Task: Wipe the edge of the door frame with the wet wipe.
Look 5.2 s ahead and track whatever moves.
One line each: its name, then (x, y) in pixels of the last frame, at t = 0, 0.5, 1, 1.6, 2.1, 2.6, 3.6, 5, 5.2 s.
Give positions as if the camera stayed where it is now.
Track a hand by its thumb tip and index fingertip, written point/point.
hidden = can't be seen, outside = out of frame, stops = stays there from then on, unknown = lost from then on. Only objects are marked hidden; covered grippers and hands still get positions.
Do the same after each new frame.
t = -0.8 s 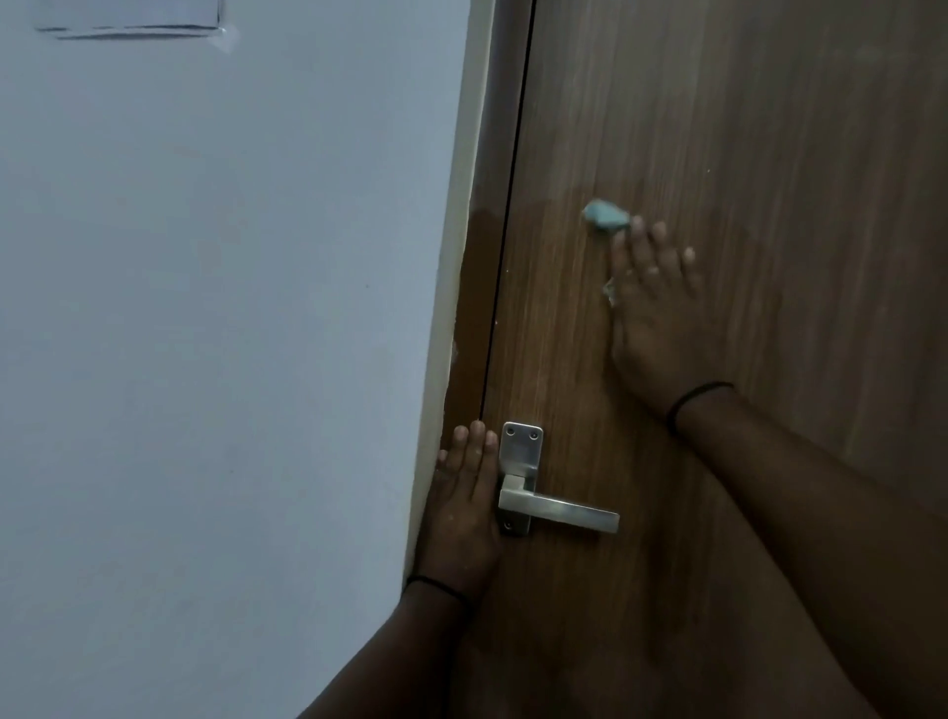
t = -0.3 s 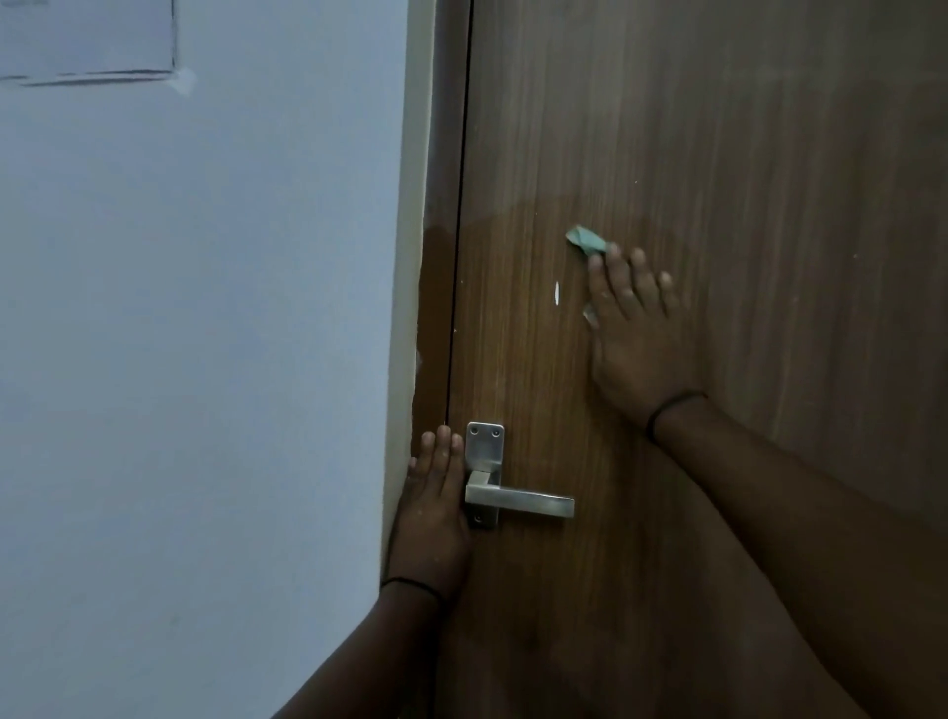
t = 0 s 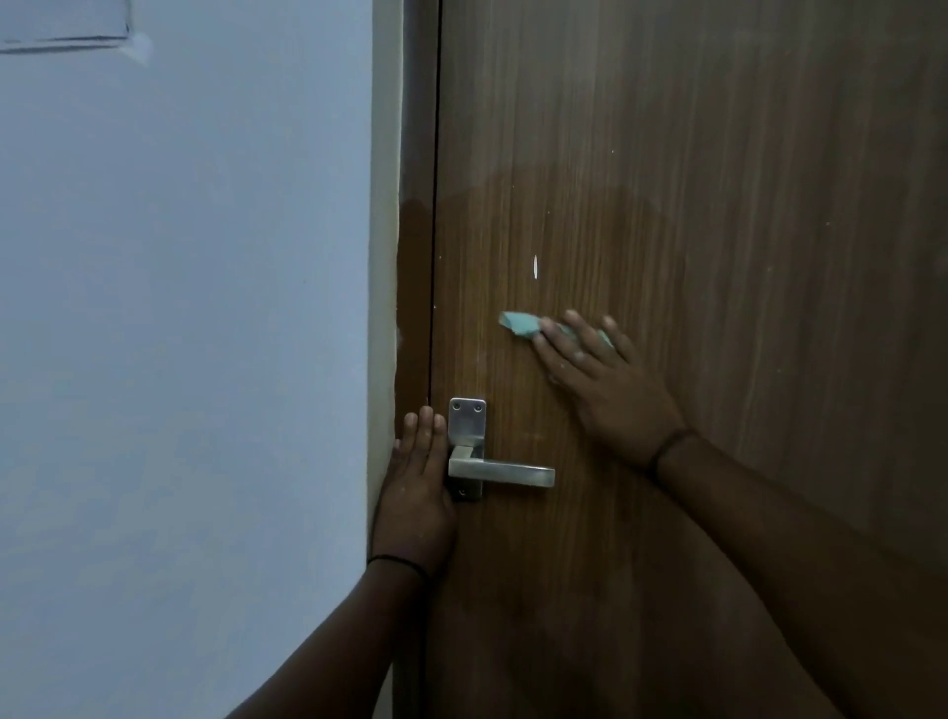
light green wet wipe: (530, 326) (440, 354) (543, 495) (502, 434) (530, 445) (559, 456) (451, 436) (521, 564) (499, 535)
left hand: (441, 470)/(432, 414) (439, 473)/(430, 417) (442, 482)/(431, 424) (424, 481)/(423, 457) (409, 487)/(416, 469) (416, 479)/(424, 463) (421, 462)/(428, 443) (479, 516)/(488, 515) (479, 511)/(489, 520)
right hand: (568, 382)/(546, 334) (492, 387)/(453, 349) (584, 553)/(559, 512) (509, 454)/(493, 418) (497, 520)/(458, 469) (553, 461)/(548, 449) (446, 412)/(438, 410) (541, 522)/(525, 522) (494, 511)/(492, 494)

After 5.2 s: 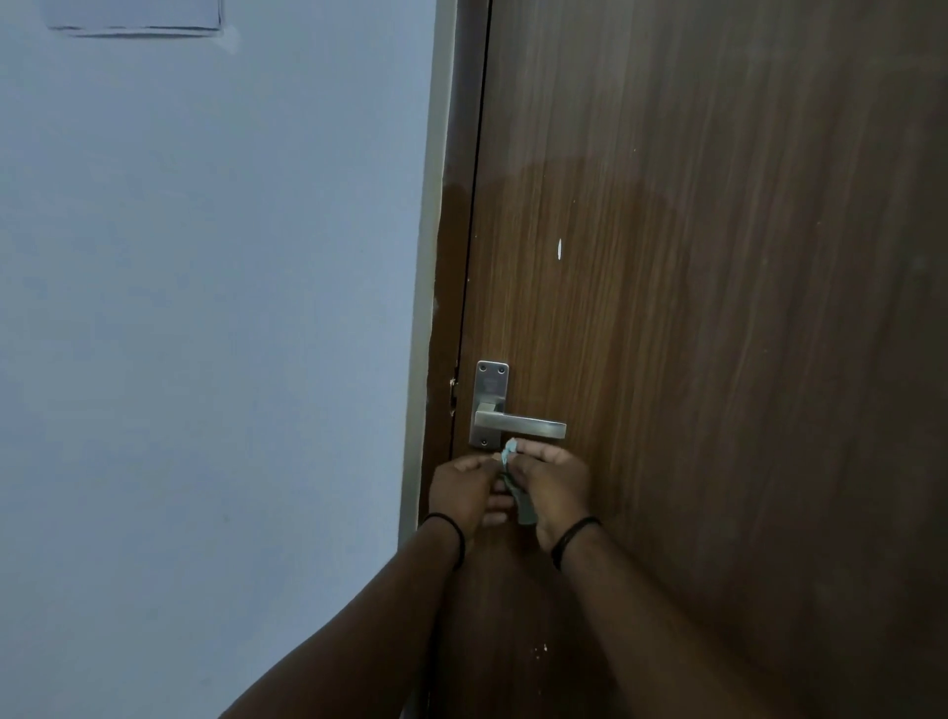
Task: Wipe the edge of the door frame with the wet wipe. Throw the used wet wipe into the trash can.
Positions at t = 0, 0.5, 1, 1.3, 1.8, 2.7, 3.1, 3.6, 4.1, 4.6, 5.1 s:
light green wet wipe: (515, 477) (488, 445) (511, 414) (493, 454) (471, 407) (543, 467) (568, 450) (638, 385) (746, 355) outside outside
left hand: (499, 457)/(507, 466) (481, 446)/(482, 436) (448, 439)/(462, 436) (472, 454)/(480, 466) (465, 407)/(467, 397) (535, 468)/(539, 463) (553, 443)/(549, 437) (625, 389)/(624, 379) (739, 352)/(741, 341) outside outside
right hand: (512, 457)/(511, 443) (493, 458)/(497, 440) (499, 435)/(508, 433) (494, 453)/(489, 456) (478, 441)/(472, 431) (558, 477)/(551, 457) (573, 454)/(572, 442) (660, 388)/(641, 361) (755, 346)/(746, 336) outside outside

